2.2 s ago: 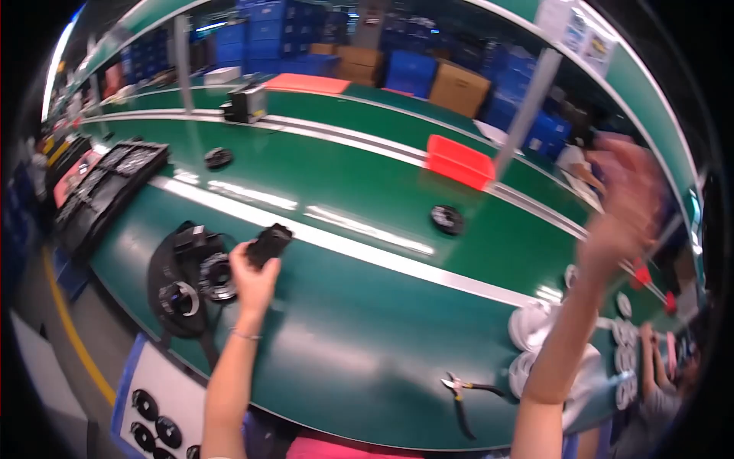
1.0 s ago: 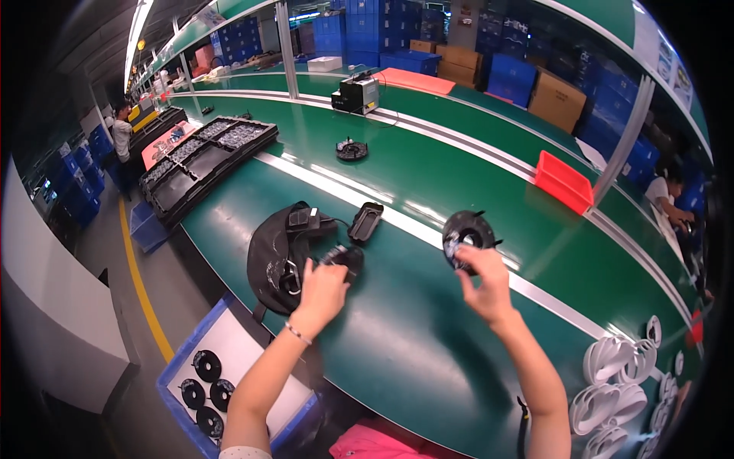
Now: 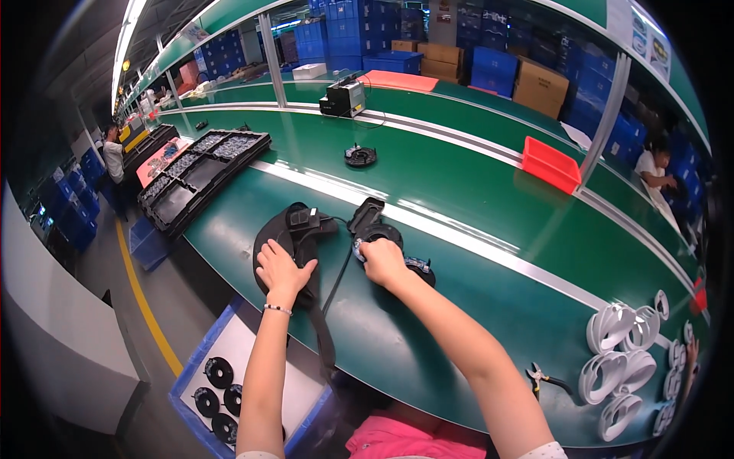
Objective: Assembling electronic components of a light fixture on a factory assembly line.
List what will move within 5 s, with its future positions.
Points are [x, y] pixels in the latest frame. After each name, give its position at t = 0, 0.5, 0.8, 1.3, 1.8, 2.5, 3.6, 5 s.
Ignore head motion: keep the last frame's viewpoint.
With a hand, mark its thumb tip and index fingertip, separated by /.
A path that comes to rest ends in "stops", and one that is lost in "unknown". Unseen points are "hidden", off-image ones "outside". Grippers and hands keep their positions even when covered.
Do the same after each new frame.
black waist bag: [289, 250] [286, 242] [274, 236] [217, 215] [526, 428] hidden [644, 397] [647, 390]
black disc with circuit board: [378, 243] [361, 255] stops
left hand: [309, 262]/[268, 239] [278, 249]/[272, 245] [251, 218]/[249, 215] [186, 184]/[187, 167] [420, 419]/[468, 389] unknown
right hand: [371, 260]/[367, 255] [360, 281]/[361, 268] [404, 271]/[406, 256] [412, 285]/[425, 239] outside/[559, 448] unknown

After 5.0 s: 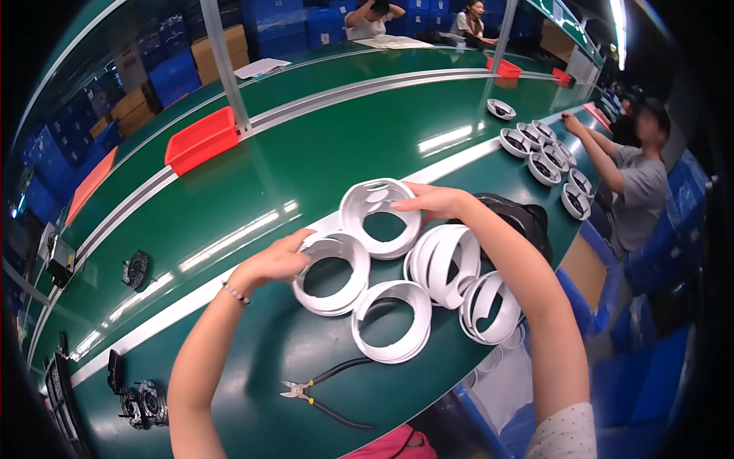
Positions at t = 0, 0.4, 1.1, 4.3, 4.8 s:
black cable: outside outside outside outside [626, 378]
left hand: [312, 261]/[325, 242] [275, 270]/[272, 243] [177, 318]/[181, 306] unknown
right hand: [396, 207]/[389, 190] [513, 193]/[486, 197] [539, 272]/[508, 271] [622, 411]/[619, 382] unknown

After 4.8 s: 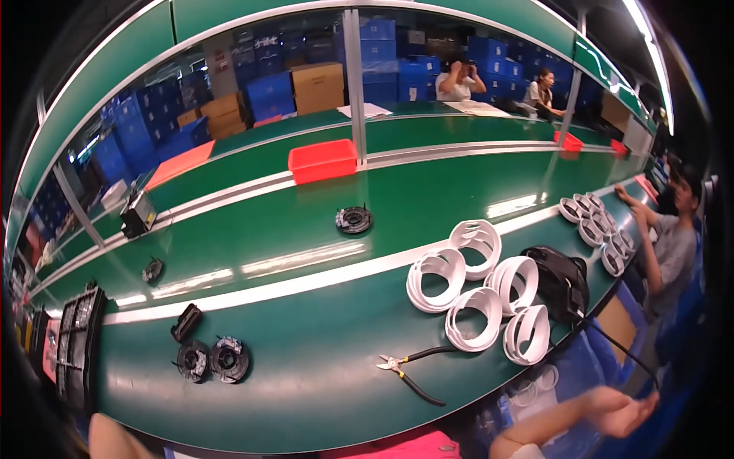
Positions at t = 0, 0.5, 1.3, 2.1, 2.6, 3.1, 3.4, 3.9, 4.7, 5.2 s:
small black rectangular case: [186, 322] [186, 322] [186, 322] [186, 322] [186, 322] [186, 322] [186, 322] [186, 322] [189, 327] [138, 349]
black waist bag: [559, 281] [559, 281] [559, 281] [559, 281] [548, 275] [543, 279] stops
black disc with circuit board: [353, 219] [353, 219] [353, 219] [353, 219] [353, 219] [353, 219] [353, 219] [430, 206] [240, 310] [215, 324]
black cable: [625, 350] [572, 375] [561, 333] [593, 283] [575, 345] hidden hidden hidden hidden hidden
right hand: [633, 397]/[650, 396] [570, 415]/[558, 427] [570, 315]/[576, 325] [603, 273]/[612, 271] [571, 357]/[575, 358] [572, 328]/[576, 328] [510, 194]/[512, 194] [424, 213]/[435, 186] [253, 327]/[240, 307] [207, 343]/[206, 321]

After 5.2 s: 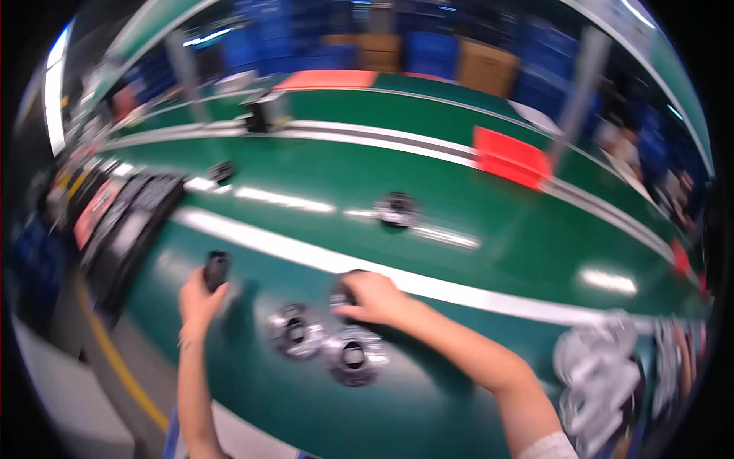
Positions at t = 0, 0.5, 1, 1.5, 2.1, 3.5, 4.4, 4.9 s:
small black rectangular case: [216, 272] [444, 368] [634, 318] [629, 326] [621, 337] stops
black disc with circuit board: [397, 210] [397, 210] [397, 210] [436, 218] [446, 246] [433, 343] [449, 365] [448, 371]
white plastic ring housing: [578, 394] [578, 394] [578, 394] [578, 394] [578, 394] [491, 352] [467, 349] [459, 356]
left hand: [224, 291]/[204, 274] [444, 398]/[480, 335] [419, 382]/[415, 317] [422, 207]/[404, 194] [431, 246]/[433, 233] [432, 352]/[427, 328] [423, 333]/[463, 333] [432, 344]/[461, 336]
right hand: [334, 314]/[341, 285] [481, 386]/[496, 354] [639, 330]/[645, 314] [618, 344]/[631, 318] [564, 425]/[582, 409] [467, 373]/[503, 313] [454, 379]/[489, 309] [444, 389]/[479, 320]

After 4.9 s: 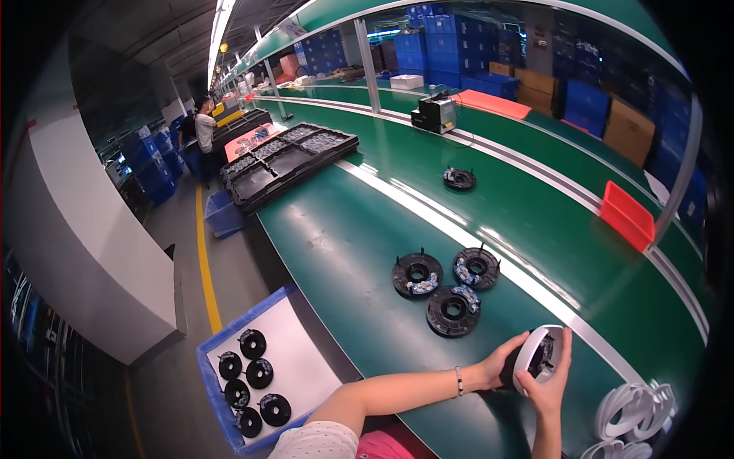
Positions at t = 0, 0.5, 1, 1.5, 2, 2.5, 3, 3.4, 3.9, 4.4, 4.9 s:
black disc with circuit board: [529, 361] [541, 340] [568, 348] [559, 346] [555, 347] [560, 348] [615, 368] [601, 287] [617, 283] stops
black disc with circuit board: [459, 179] [459, 179] [459, 179] [459, 179] [459, 179] [459, 179] [459, 179] [459, 179] [548, 224] [552, 227] [589, 259]
white plastic ring housing: [540, 359] [543, 341] [564, 348] [557, 346] [554, 346] [559, 348] [612, 365] [601, 286] [617, 283] stops
white plastic ring housing: outside outside outside outside outside outside outside outside outside [558, 392] [554, 387]
left hand: [528, 332]/[550, 339] [507, 321]/[539, 331] [517, 323]/[541, 338] [514, 319]/[542, 335] [505, 313]/[544, 335] [510, 332]/[536, 337] [543, 303]/[556, 323] [561, 250]/[566, 256] [537, 216]/[536, 209] [538, 231]/[538, 211] [562, 260]/[554, 249]
right hand: [519, 373]/[570, 329] [509, 379]/[570, 325] [508, 382]/[569, 329] [499, 387]/[554, 330] [497, 384]/[556, 331] [491, 383]/[548, 328] [520, 412]/[568, 368] outside outside [532, 417]/[536, 414] [532, 408]/[573, 347]

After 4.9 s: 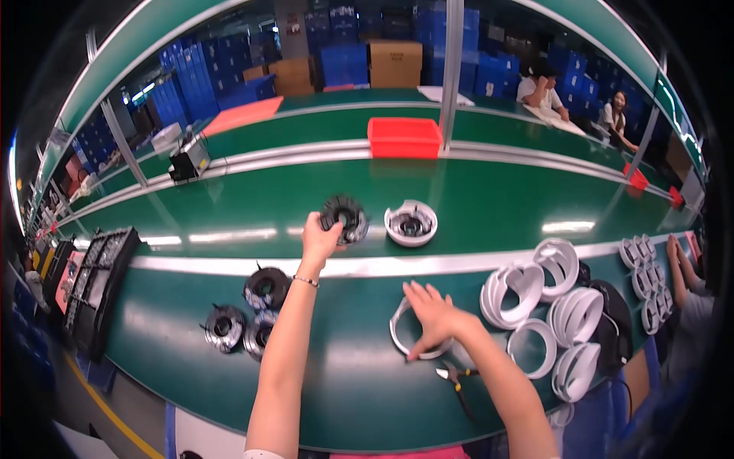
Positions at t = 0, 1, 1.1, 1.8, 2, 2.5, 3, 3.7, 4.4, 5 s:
black disc with circuit board: [343, 220] [365, 320] [363, 321] [357, 330] [360, 329] [364, 331] [365, 341] [388, 347] [387, 345] [387, 328]
white plastic ring housing: [420, 328] [375, 314] [371, 318] [362, 328] [364, 327] [365, 329] [368, 341] [389, 349] [391, 348] [385, 332]
left hand: [343, 225]/[331, 220] [343, 327]/[365, 298] [332, 316]/[364, 299] [327, 319]/[357, 306] [325, 312]/[363, 303] [319, 310]/[372, 303] [350, 343]/[376, 317] [366, 321]/[383, 315] [363, 322]/[372, 315] [351, 317]/[357, 306]
right hand: [414, 360]/[409, 286] [365, 349]/[398, 277] [362, 352]/[394, 278] [354, 364]/[382, 285] [355, 366]/[381, 288] [355, 365]/[380, 290] [361, 375]/[380, 299] [397, 310]/[394, 307] [395, 307]/[393, 311] [405, 306]/[407, 298]

